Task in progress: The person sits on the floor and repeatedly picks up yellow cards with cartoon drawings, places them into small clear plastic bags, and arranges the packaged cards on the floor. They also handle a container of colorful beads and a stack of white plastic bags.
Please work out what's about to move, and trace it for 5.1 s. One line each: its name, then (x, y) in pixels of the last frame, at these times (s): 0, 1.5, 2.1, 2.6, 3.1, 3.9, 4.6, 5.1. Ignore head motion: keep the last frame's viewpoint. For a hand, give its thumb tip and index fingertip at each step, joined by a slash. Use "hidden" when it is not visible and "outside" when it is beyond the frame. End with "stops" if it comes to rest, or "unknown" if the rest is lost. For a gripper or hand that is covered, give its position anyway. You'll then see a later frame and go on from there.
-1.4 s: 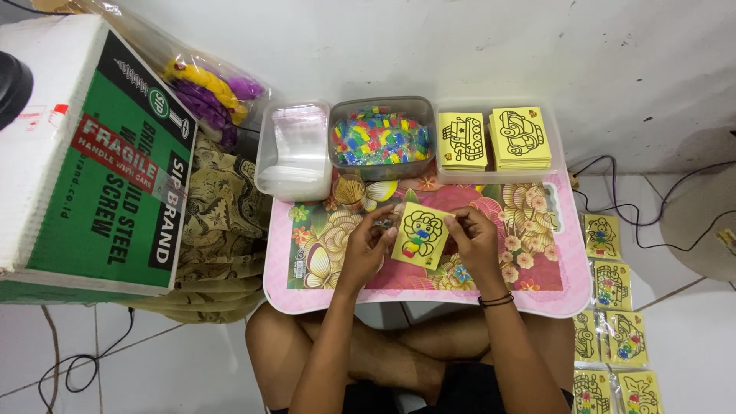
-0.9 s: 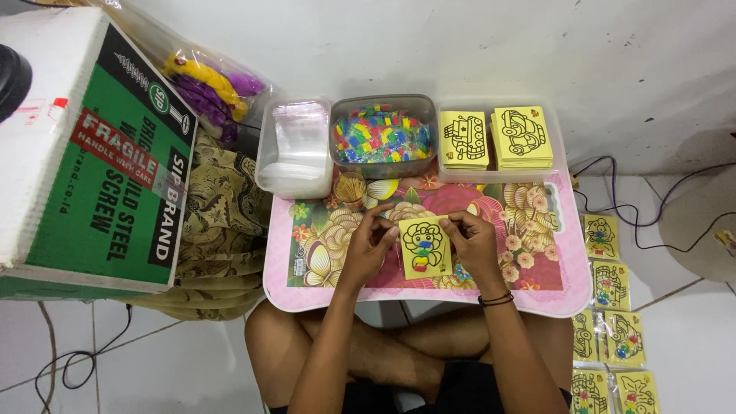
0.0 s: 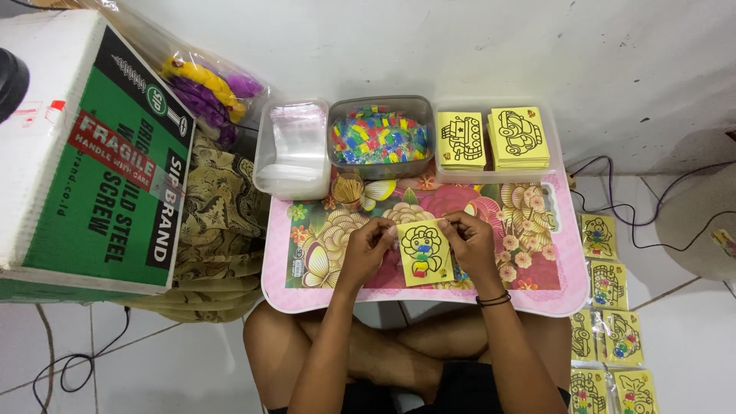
bagged yellow flower card: (424, 252) (416, 244) (420, 238) (453, 227) (629, 251) (660, 386) (641, 389) (635, 385)
right hand: (441, 222)/(438, 226) (439, 231)/(436, 214) (444, 221)/(444, 205) (472, 216)/(490, 191) (639, 255)/(658, 241) (674, 387)/(675, 376) (650, 397)/(665, 390) (599, 376)/(612, 379)

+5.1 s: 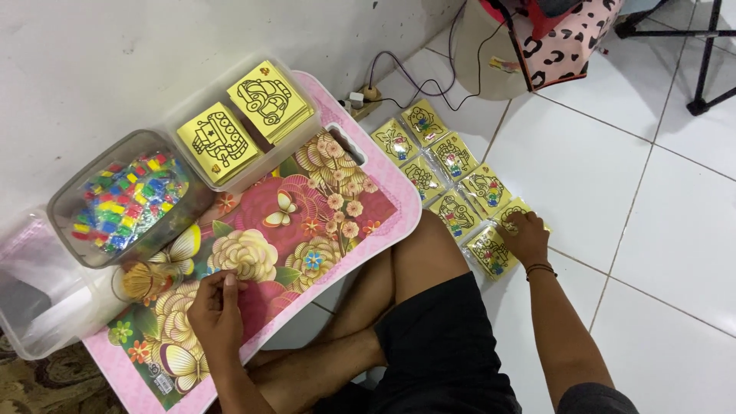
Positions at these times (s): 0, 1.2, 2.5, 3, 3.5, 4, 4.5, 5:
bagged yellow flower card: (517, 221) hidden hidden hidden (491, 260) stops
small clear plastic bag: hidden hidden (2, 290) (106, 287) (235, 275) (242, 262) (242, 257) (233, 262)
left hand: (232, 278)/(233, 275) (226, 275)/(229, 272) (214, 284)/(218, 277) (180, 281)/(213, 268) (204, 293)/(201, 257) (229, 279)/(192, 255) (228, 281)/(200, 252) (236, 280)/(207, 254)
right hand: (498, 228)/(508, 223) (120, 218)/(106, 214) (37, 292)/(37, 284) (157, 281)/(155, 276) (279, 293)/(279, 290) (260, 257)/(246, 212) (258, 237)/(258, 214) (253, 245)/(251, 243)

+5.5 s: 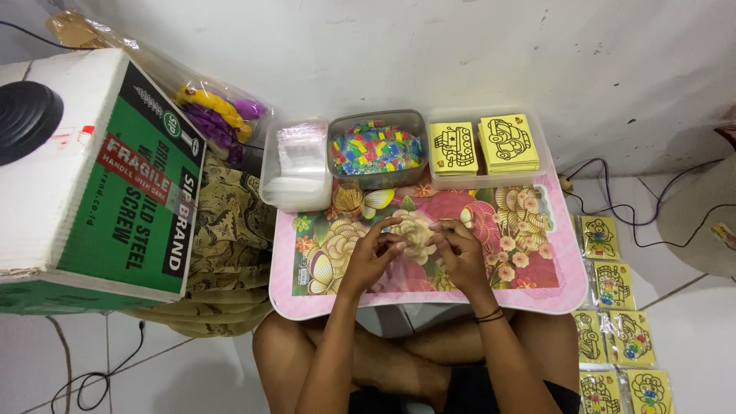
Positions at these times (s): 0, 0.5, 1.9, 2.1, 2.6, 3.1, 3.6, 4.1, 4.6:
yellow car card: (507, 140) (507, 140) (482, 181) (466, 200) (454, 222) (457, 224) (448, 233) (421, 255) (413, 261)
small clear plastic bag: (416, 238) (409, 251) (404, 253) (402, 251) (406, 252) (407, 254) (411, 256) stops
left hand: (403, 247)/(401, 221) (405, 247)/(406, 246) (405, 254)/(399, 248) stops
right hand: (434, 237)/(425, 245) (461, 215)/(459, 211) (519, 200)/(513, 186) (492, 217)/(496, 207) (480, 228)/(487, 209) (484, 227)/(489, 209) (476, 230)/(478, 213) (457, 237)/(443, 237) (434, 261)/(432, 237)

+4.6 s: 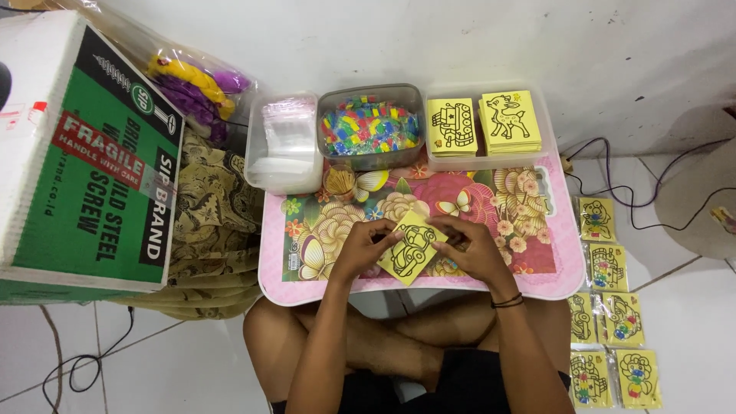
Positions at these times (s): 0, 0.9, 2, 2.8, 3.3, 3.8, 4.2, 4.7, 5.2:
yellow car card: (411, 248) (397, 262) (400, 218) (406, 221) (408, 222) (412, 226) (412, 225) (412, 226) (403, 219)
small clear plastic bag: (413, 245) (401, 250) (412, 216) (413, 220) (415, 221) (419, 224) (419, 223) (419, 224) (413, 217)
left hand: (401, 235)/(400, 238) (400, 233)/(400, 230) (376, 219)/(386, 206) (382, 225)/(388, 206) (389, 227)/(394, 209) (378, 218)/(392, 212) (381, 219)/(394, 214) (377, 219)/(391, 215) (380, 221)/(382, 198)
right hand: (432, 249)/(430, 224) (424, 256)/(422, 234) (450, 213)/(440, 217) (436, 224)/(442, 196) (435, 225)/(443, 196) (438, 221)/(447, 198) (439, 222)/(445, 198) (441, 221)/(445, 200) (458, 208)/(452, 210)

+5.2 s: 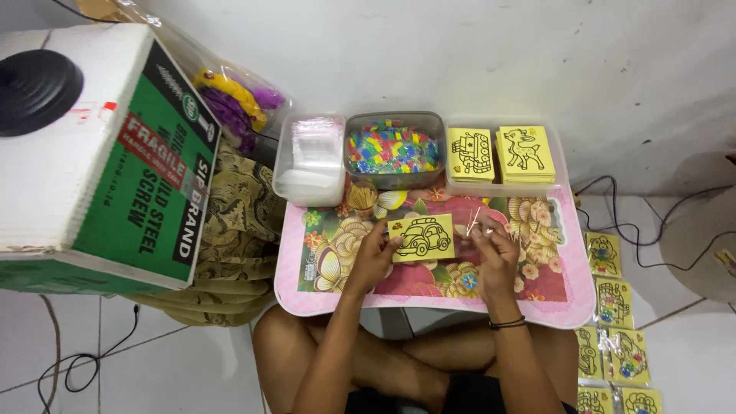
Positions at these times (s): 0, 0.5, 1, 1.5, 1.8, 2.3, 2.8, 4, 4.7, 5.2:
small packet of colorful beads: hidden hidden (383, 150) (491, 198) (489, 230) (429, 230) (412, 227) (409, 232) (411, 229) (397, 219)
left hand: (399, 239)/(401, 217) (402, 237)/(405, 217) (400, 238)/(405, 220) (395, 237)/(396, 213) (394, 237)/(396, 215) (398, 237)/(400, 216) (401, 237)/(404, 216) (406, 238)/(407, 222) (399, 235)/(407, 221) (384, 226)/(396, 211)
right hand: (476, 231)/(469, 233) (415, 156)/(412, 150) (385, 149)/(384, 150) (505, 206)/(503, 189) (506, 234)/(509, 216) (449, 232)/(465, 210) (427, 229)/(437, 228) (429, 237)/(432, 232) (431, 237)/(432, 237) (477, 208)/(472, 200)

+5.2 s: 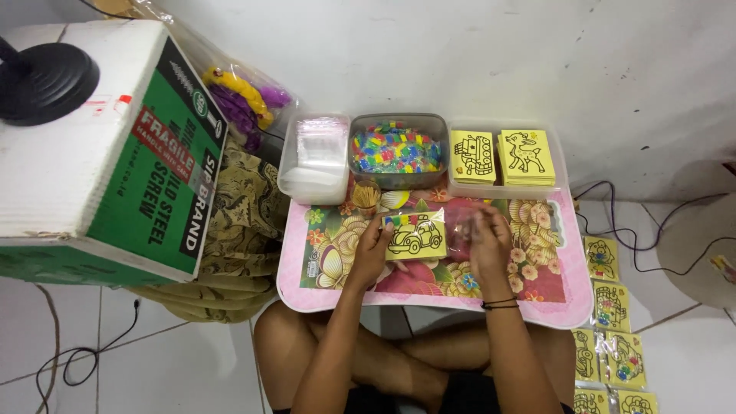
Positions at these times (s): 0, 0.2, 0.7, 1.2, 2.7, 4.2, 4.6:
small clear plastic bag: (424, 235) (422, 235) (418, 245) (412, 244) (424, 234) stops
thin wooden toothpick: hidden hidden hidden hidden (493, 232) (428, 229) hidden
left hand: (388, 227)/(400, 212) (387, 228)/(398, 214) (392, 231)/(401, 218) (394, 231)/(398, 208) (388, 226)/(398, 211) (403, 241)/(397, 215) (403, 240)/(396, 216)
right hand: (479, 211)/(474, 203) (488, 204)/(496, 199) (394, 195)/(376, 197) (386, 208)/(380, 206) (493, 235)/(495, 229) (435, 242)/(435, 234) (444, 231)/(437, 231)

